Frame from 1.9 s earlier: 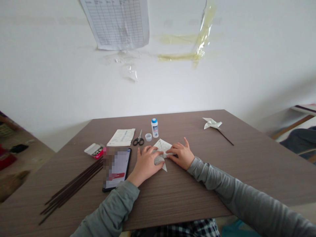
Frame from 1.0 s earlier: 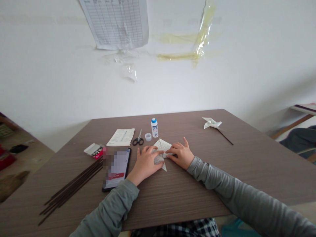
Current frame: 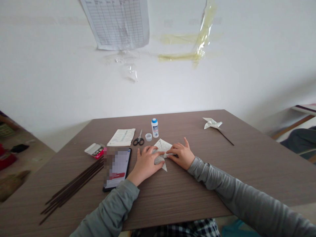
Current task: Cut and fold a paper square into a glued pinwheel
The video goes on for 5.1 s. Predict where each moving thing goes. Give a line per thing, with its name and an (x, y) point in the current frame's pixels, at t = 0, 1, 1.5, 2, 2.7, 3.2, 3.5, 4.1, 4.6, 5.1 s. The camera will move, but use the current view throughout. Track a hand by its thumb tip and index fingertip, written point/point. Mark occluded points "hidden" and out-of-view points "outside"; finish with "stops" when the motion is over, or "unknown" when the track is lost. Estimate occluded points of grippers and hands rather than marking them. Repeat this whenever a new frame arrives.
left hand: (162, 163)/(164, 155) (161, 163)/(164, 156) (162, 162)/(163, 153) (161, 162)/(164, 154) (161, 162)/(164, 155) (161, 163)/(163, 153) (162, 162)/(165, 154) (161, 162)/(163, 155) (158, 160)/(161, 151) (151, 157)/(160, 150)
right hand: (167, 155)/(165, 155) (167, 155)/(165, 155) (167, 155)/(165, 155) (167, 155)/(165, 155) (166, 155)/(165, 155) (167, 155)/(165, 155) (167, 155)/(165, 155) (167, 155)/(165, 155) (167, 157)/(164, 155) (176, 151)/(165, 149)

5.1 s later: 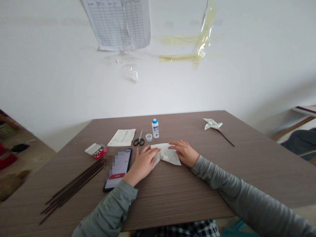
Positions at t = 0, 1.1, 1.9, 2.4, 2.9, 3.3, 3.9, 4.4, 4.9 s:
white glue bottle with blue top: (156, 128) (156, 128) (156, 128) (156, 128) (156, 128) (156, 128) (155, 129) (156, 129) (169, 132)
left hand: (152, 158)/(160, 150) (161, 162)/(163, 156) (160, 162)/(163, 157) (160, 162)/(163, 152) (159, 162)/(162, 154) (157, 163)/(161, 154) stops
right hand: (176, 151)/(165, 149) (169, 155)/(162, 152) (168, 154)/(164, 153) (168, 155)/(164, 153) (169, 154)/(165, 151) (170, 138)/(162, 136) (162, 133)/(150, 129) (163, 132)/(151, 128) (177, 135)/(164, 132)

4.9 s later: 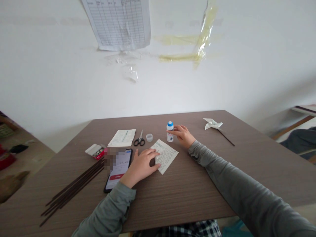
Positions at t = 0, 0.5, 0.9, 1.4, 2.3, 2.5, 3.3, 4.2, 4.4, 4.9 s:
white glue bottle with blue top: (170, 132) (172, 133) (174, 133) (177, 134) (174, 139) (171, 141) (168, 144) stops
right hand: (177, 135)/(165, 132) (178, 136)/(166, 132) (178, 136)/(168, 131) (179, 134)/(174, 127) (167, 143)/(170, 144) (165, 146)/(168, 147) stops

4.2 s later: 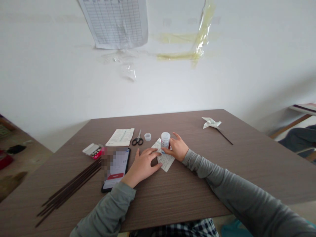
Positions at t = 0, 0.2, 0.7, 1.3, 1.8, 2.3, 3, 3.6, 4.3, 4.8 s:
white glue bottle with blue top: (165, 142) (165, 142) (166, 142) (167, 142) (167, 142) (166, 142) (169, 139) (173, 138) (170, 134) (173, 132)
left hand: (159, 165)/(162, 157) (159, 165)/(162, 157) (159, 165)/(162, 156) (159, 163)/(158, 151) stops
right hand: (162, 148)/(165, 148) (161, 148)/(165, 148) (161, 148)/(165, 148) (162, 148)/(166, 147) (161, 148)/(166, 148) (161, 148)/(164, 147) (162, 146)/(164, 145) (164, 143)/(164, 135) (172, 139)/(164, 131) (173, 135)/(166, 132)

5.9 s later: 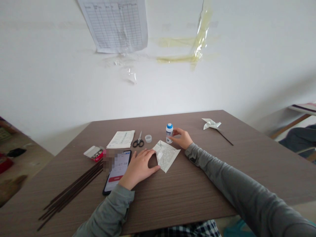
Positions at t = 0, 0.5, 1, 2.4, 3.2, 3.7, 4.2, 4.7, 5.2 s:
white glue bottle with blue top: (169, 133) (158, 129) (154, 129) stops
left hand: (157, 166)/(157, 153) (152, 168)/(153, 155) (151, 169)/(152, 154) (156, 166)/(155, 153) (158, 167)/(157, 152) (158, 162)/(158, 151) (158, 164)/(159, 155) (159, 163)/(159, 156) (158, 160)/(158, 156)
right hand: (166, 137)/(168, 133) (155, 134)/(158, 130) (152, 135)/(153, 129) (165, 170)/(165, 165) (166, 166)/(164, 164) (169, 162)/(164, 164) (165, 156)/(164, 157) (166, 153)/(164, 155) (165, 155)/(163, 157)

